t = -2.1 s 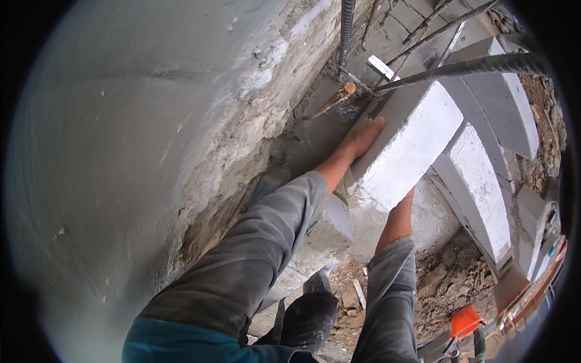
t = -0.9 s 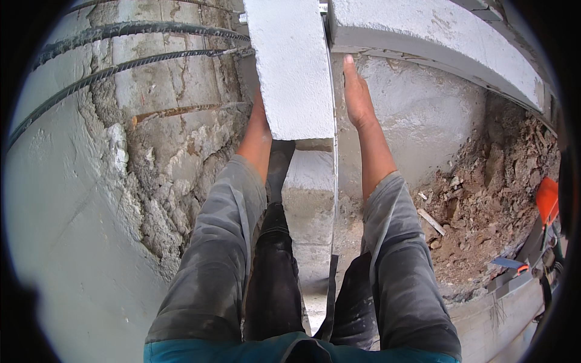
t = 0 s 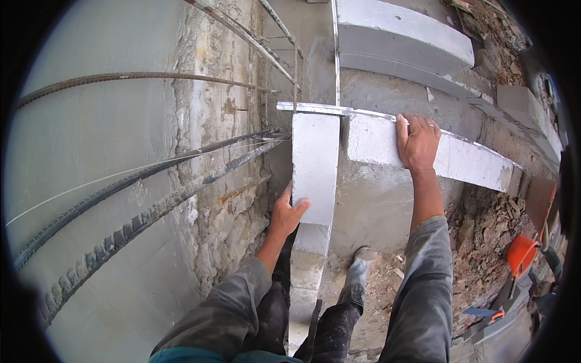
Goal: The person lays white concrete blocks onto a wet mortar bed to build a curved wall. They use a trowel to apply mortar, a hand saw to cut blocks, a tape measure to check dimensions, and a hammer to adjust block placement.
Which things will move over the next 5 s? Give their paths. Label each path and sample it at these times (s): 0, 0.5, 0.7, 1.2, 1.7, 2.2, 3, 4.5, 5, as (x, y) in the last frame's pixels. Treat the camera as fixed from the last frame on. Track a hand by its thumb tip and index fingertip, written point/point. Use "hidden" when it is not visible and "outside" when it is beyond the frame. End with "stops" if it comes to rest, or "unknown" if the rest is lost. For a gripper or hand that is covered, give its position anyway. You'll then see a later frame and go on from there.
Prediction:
left hand: (310, 201)/(296, 182) (305, 206)/(300, 200) (306, 206)/(302, 204) (304, 187)/(297, 187) (293, 241)/(265, 224) (314, 278)/(303, 264) (320, 279)/(290, 258) (306, 264)/(283, 241) (322, 292)/(308, 276)
right hand: (400, 119)/(408, 115) (399, 124)/(405, 126) (399, 125)/(406, 127) (409, 121)/(425, 109) (384, 312)/(391, 305) (469, 311)/(478, 305) (505, 321)/(511, 312) (503, 322)/(509, 311) (519, 294)/(524, 287)

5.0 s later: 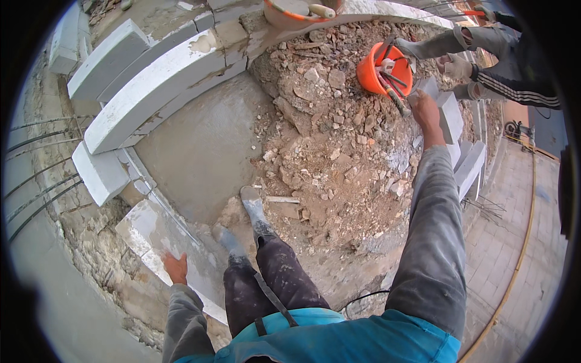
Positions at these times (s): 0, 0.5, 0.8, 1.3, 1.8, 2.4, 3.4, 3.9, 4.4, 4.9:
tape measure: (388, 65) (388, 65) (388, 65) (457, 107) (272, 197) (186, 234) (169, 246) (173, 255) (174, 254) (284, 223)
left hand: (184, 255)/(163, 248) (204, 263)/(185, 255) (214, 249)/(196, 238) (234, 230)/(215, 218) (246, 207)/(248, 196) (172, 227)/(173, 227) (120, 197)/(124, 196) (119, 194)/(122, 193) (121, 191)/(124, 191) (214, 231)/(215, 222)
right hand: (419, 98)/(418, 88) (422, 90)/(422, 82) (429, 93)/(440, 87) (457, 110)/(461, 97) (261, 207)/(259, 183) (173, 240)/(175, 220) (160, 248)/(160, 235) (165, 256)/(165, 243) (166, 255)/(167, 241) (282, 231)/(290, 215)

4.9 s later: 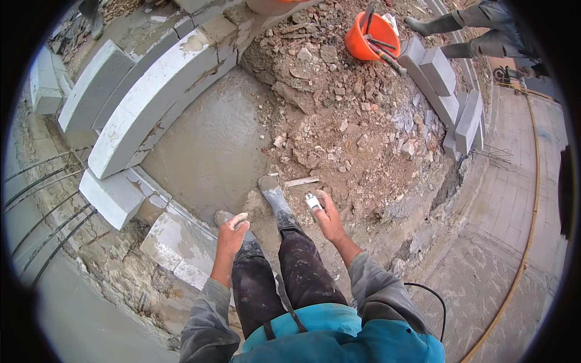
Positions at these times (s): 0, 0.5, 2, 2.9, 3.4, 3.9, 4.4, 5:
tape measure: (313, 202) (487, 112) hidden hidden hidden hidden hidden hidden
left hand: (246, 224)/(245, 216) (189, 299)/(187, 301) (223, 316)/(214, 309) (211, 312)/(205, 306) (221, 297)/(213, 288) (213, 305)/(211, 299) (218, 312)/(218, 307) (217, 306)/(213, 299)
right hand: (315, 209)/(318, 192) (497, 104)/(488, 109) (379, 212)/(370, 200) (380, 234)/(373, 219) (385, 245)/(383, 234) (376, 240)/(373, 229) (377, 246)/(375, 236) (374, 245)/(374, 235)

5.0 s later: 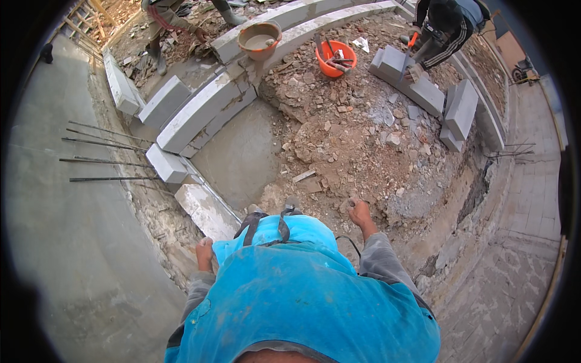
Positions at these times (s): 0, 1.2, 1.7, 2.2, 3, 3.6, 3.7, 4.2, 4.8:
left hand: (210, 240)/(211, 238) (221, 246)/(218, 244) (222, 245)/(219, 244) (223, 247)/(220, 246) (221, 245)/(219, 244) (218, 244)/(215, 243) (218, 245)/(215, 242) (217, 245)/(212, 243) (215, 234)/(205, 227)

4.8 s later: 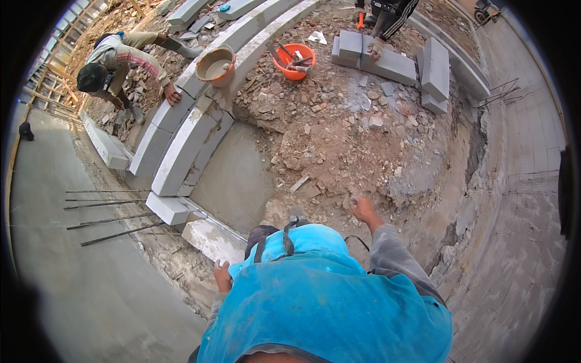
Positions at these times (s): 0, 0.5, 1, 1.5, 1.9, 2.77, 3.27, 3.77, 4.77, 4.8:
small cut concrete block: (350, 44) (350, 44) (350, 44) (350, 44) (350, 44) (350, 44) (350, 44) (350, 44) (357, 66) (357, 66)
left hand: (226, 262)/(217, 258) (219, 254)/(212, 249) (214, 252)/(206, 247) (225, 229)/(217, 223) (235, 223)/(226, 217) (260, 244)/(247, 239) (261, 211)/(247, 204) (259, 213)/(247, 208) (356, 59)/(350, 62) (358, 57)/(350, 61)
right hand: (354, 207)/(351, 199) (352, 225)/(351, 216) (348, 232)/(347, 223) (364, 240)/(365, 230) (374, 235)/(375, 228) (388, 207)/(384, 197) (395, 209)/(393, 198) (407, 150)/(415, 140) (370, 67)/(377, 61) (367, 67)/(374, 60)

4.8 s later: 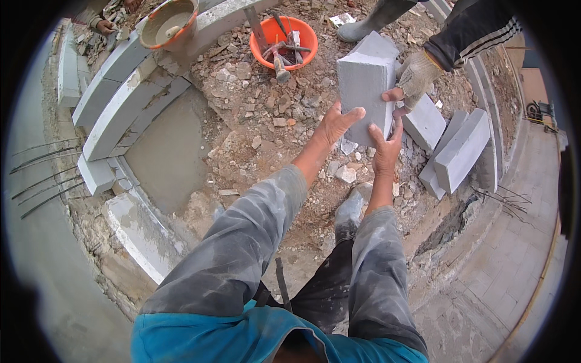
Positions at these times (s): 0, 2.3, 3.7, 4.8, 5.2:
small cut concrete block: (367, 95) (293, 164) (319, 139) stops
hand saw with orange handle: hidden hidden (355, 230) (332, 198) (335, 188)
left hand: (364, 111)/(355, 95) (288, 180)/(286, 147) (328, 125)/(322, 114) stops
right hand: (372, 126)/(394, 113) (457, 66)/(451, 50) (357, 266)/(366, 250) (338, 249)/(354, 232) (346, 242)/(361, 223)

